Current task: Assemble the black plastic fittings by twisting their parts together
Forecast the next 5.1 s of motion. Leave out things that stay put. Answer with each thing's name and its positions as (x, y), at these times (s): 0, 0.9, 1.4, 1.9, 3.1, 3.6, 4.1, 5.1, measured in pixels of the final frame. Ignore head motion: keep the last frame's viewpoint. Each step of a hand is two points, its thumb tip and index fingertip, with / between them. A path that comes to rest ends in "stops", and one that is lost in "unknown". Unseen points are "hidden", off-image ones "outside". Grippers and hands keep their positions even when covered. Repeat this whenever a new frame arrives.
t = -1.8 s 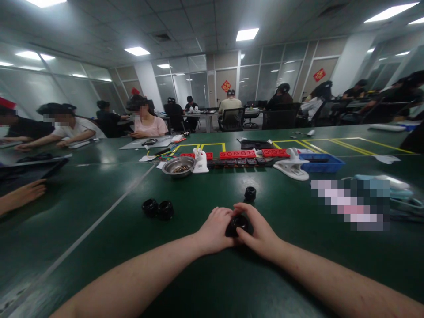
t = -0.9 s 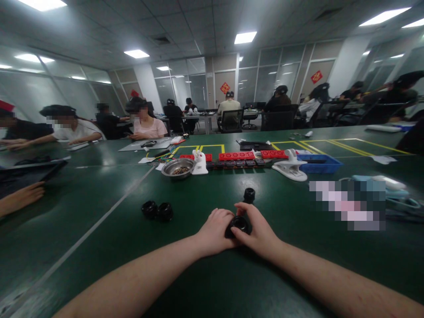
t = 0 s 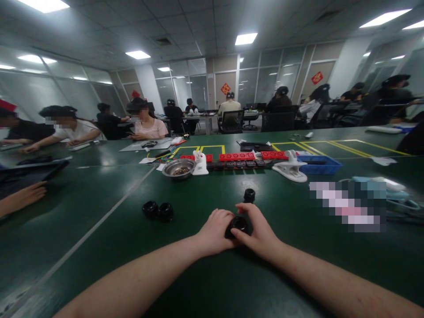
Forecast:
black plastic threaded fitting: (238, 227) (239, 228) (239, 228) (239, 227) (130, 240) (129, 232) (133, 232) (133, 232)
black plastic threaded fitting: (249, 195) (249, 195) (249, 195) (249, 195) (249, 195) (249, 195) (249, 195) (238, 236)
right hand: (237, 228)/(236, 207) (239, 231)/(234, 209) (240, 231)/(235, 208) (242, 231)/(235, 210) (118, 257)/(124, 236) (118, 244)/(127, 222) (239, 183)/(246, 179) (242, 241)/(232, 227)

